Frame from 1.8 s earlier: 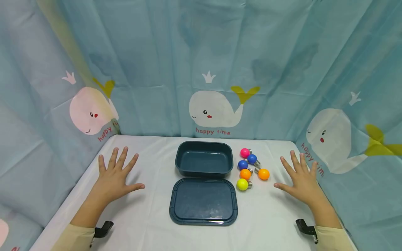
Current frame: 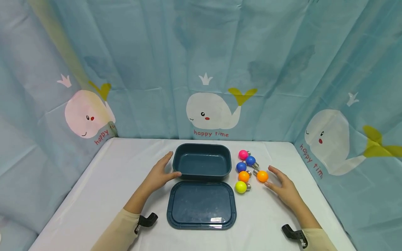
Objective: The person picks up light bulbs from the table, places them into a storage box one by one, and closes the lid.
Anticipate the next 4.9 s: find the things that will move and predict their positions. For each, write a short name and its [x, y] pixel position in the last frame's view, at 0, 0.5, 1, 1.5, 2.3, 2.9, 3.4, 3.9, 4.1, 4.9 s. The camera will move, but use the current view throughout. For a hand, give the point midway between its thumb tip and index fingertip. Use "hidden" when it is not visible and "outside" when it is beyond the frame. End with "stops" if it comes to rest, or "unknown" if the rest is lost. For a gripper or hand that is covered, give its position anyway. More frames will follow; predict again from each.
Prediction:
orange light bulb: [262, 176] [262, 176] [262, 177] [262, 177] [256, 166] [241, 155] [229, 149] [217, 144] [212, 144] [195, 153]
right hand: [264, 176] [262, 178] [261, 178] [262, 177] [256, 167] [240, 156] [227, 149] [214, 143] [209, 143] [191, 152]

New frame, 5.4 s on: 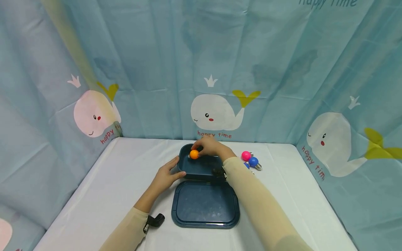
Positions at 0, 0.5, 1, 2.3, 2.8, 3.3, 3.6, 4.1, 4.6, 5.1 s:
right hand: [189, 153] [188, 153] [190, 150] [221, 161] [239, 155] [255, 158] [257, 162] [256, 166] [257, 166] [258, 159]

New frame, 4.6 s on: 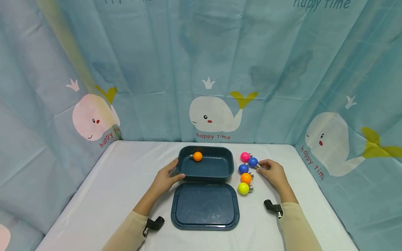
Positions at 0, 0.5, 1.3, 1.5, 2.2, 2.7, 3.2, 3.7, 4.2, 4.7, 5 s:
blue light bulb: [253, 162] [254, 155] [234, 143] [225, 141] [199, 148] [189, 158] [186, 160] [188, 162] [189, 166] stops
right hand: [256, 167] [257, 160] [238, 147] [229, 144] [201, 148] [189, 157] [185, 160] [186, 162] [191, 155] [206, 155] [218, 160]

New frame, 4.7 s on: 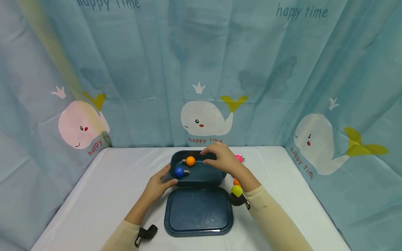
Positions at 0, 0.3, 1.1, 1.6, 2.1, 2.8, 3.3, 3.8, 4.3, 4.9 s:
orange light bulb: [236, 182] [236, 182] [236, 182] [236, 182] [236, 182] [240, 180] [240, 179] [237, 171] [227, 161] [205, 156]
right hand: [198, 159] [210, 164] [232, 162] [241, 171] [242, 178] [240, 181] [241, 181] [239, 173] [230, 162] [206, 155]

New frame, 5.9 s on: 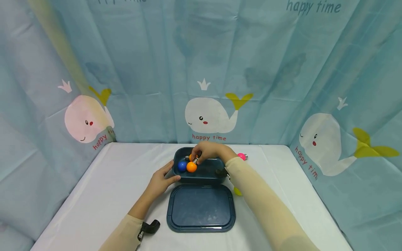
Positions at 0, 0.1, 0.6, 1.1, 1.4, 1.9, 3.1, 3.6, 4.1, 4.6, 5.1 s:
orange light bulb: [192, 167] [191, 168] [189, 173] stops
right hand: [190, 163] [189, 165] [186, 170] [184, 170] [184, 172] [184, 166] [216, 158] [230, 168] [239, 176] [244, 183] [243, 189]

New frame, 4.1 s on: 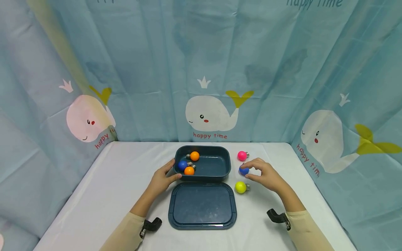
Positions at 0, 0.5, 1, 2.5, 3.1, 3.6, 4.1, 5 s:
yellow light bulb: [241, 187] [241, 187] [241, 187] [240, 182] [239, 170] [231, 159] [219, 151] [209, 154]
right hand: [240, 174] [245, 181] [244, 188] [243, 183] [243, 171] [235, 159] [222, 149] [210, 150]

